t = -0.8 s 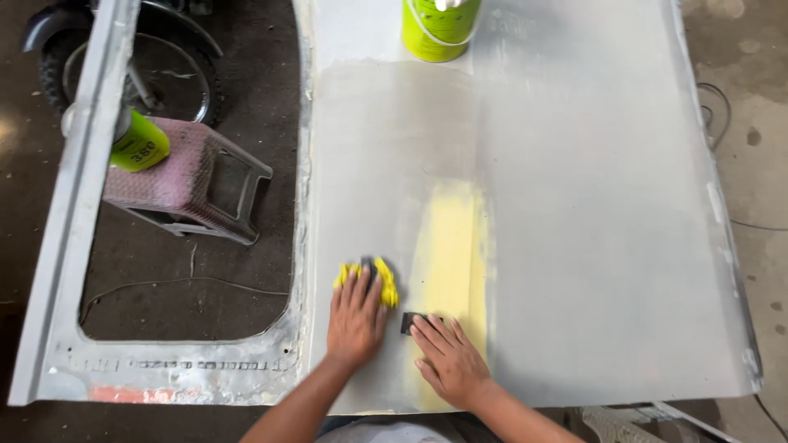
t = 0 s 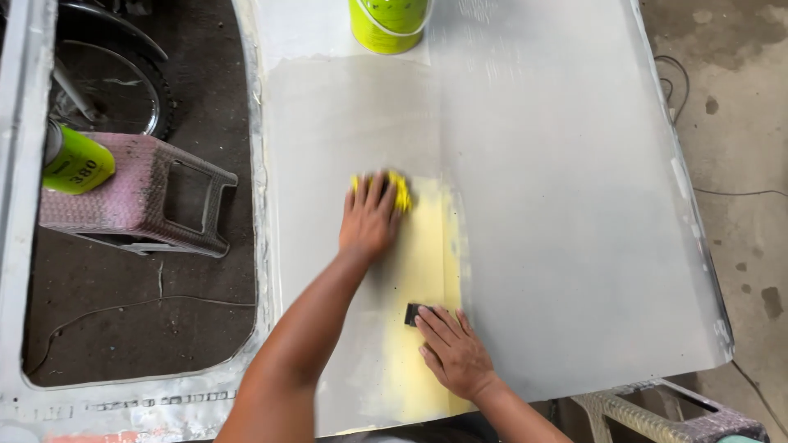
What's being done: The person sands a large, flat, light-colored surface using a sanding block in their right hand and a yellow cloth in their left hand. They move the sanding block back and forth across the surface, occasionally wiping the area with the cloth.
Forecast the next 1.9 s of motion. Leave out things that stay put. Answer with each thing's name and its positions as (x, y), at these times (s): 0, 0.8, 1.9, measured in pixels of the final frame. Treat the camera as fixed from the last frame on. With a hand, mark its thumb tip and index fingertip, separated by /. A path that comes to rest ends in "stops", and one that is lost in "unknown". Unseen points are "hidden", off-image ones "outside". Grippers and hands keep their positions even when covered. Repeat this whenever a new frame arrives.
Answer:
yellow and gray cloth: (383, 192) (358, 325) (341, 379)
black sanding block: (422, 316) (432, 323) (368, 379)
left hand: (398, 217)/(391, 186) (364, 356)/(356, 324) (314, 353)/(354, 348)
right hand: (424, 352)/(420, 320) (432, 338)/(430, 321) (373, 388)/(373, 366)

